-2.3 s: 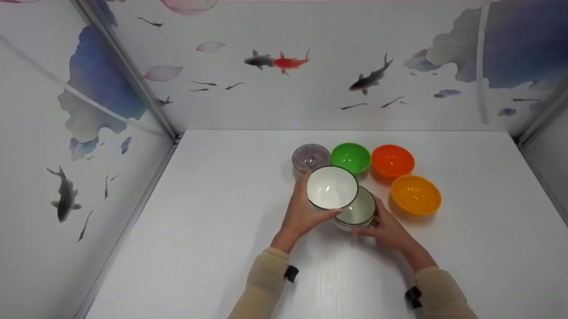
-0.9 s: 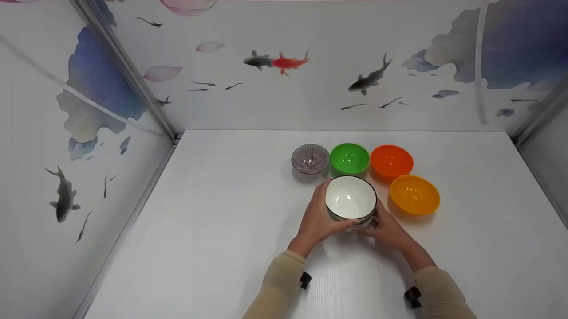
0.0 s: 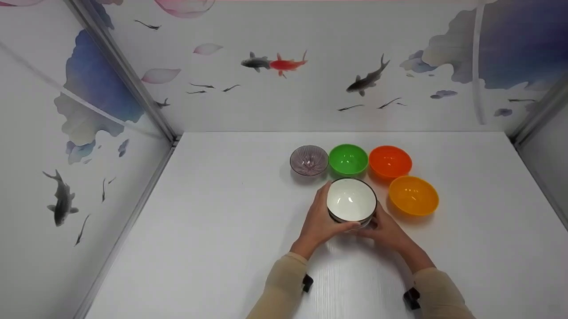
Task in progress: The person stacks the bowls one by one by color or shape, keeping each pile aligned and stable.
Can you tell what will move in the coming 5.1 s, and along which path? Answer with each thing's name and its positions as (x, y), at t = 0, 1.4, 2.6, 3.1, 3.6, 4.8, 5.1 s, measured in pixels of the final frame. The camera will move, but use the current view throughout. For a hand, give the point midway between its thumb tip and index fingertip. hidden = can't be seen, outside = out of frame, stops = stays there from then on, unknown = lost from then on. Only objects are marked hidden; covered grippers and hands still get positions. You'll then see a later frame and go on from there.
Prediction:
right hand: (362, 211) (361, 211) (364, 210) (371, 205) (389, 193) (418, 193) (418, 195)

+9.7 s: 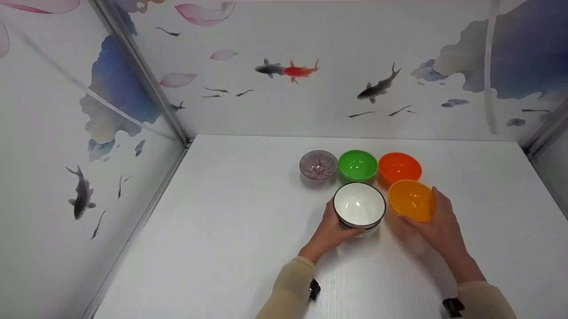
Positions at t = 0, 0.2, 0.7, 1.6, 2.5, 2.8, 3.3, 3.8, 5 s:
yellow plastic bowl: (412, 201) (412, 199) (410, 195) (404, 187) (371, 189) (368, 191) (363, 196) hidden (358, 204)
right hand: (418, 201) (419, 200) (418, 195) (410, 189) (379, 190) (375, 192) (370, 195) unknown

